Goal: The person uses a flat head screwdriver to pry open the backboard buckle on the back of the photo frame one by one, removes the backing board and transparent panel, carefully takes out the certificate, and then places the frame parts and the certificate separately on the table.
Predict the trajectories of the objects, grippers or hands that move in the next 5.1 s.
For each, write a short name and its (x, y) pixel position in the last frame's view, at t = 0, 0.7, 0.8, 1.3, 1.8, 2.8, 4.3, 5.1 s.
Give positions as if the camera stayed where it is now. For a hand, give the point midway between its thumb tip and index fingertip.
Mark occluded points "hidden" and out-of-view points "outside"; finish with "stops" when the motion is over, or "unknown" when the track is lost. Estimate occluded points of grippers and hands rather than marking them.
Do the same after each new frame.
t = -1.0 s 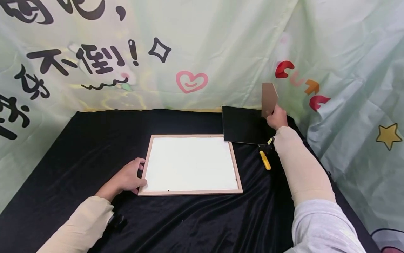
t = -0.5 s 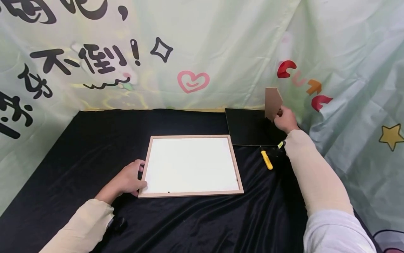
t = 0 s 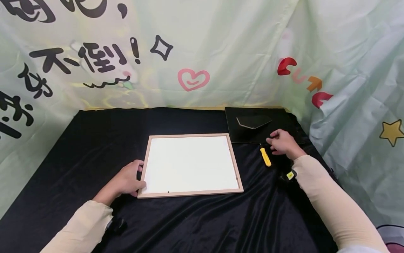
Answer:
yellow-handled screwdriver: (264, 155) (268, 165) (270, 170) (259, 169) stops
pink-bordered certificate: (191, 164) (191, 164) (191, 164) (191, 164) (191, 164) (193, 145) (176, 129) (179, 132)
left hand: (145, 175) (146, 176) (146, 176) (153, 168) (172, 180) (169, 158) (144, 141) (144, 138)
right hand: (272, 137) (270, 162) (271, 167) (259, 158) (226, 172) (234, 132) (211, 126) (216, 128)

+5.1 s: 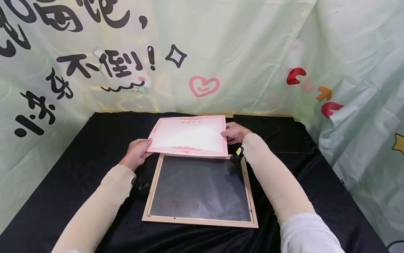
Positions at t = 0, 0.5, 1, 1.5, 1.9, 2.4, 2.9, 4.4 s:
pink-bordered certificate: (189, 136) (192, 127) stops
transparent panel: (200, 188) (200, 188) (200, 188) (200, 188) (198, 179) (198, 180) (198, 173) hidden
left hand: (155, 141) (157, 131) (158, 127) (155, 154) (164, 171) (163, 169) (166, 163) unknown
right hand: (225, 133) (229, 130) (232, 121) (248, 146) (248, 170) (245, 167) (243, 162) unknown

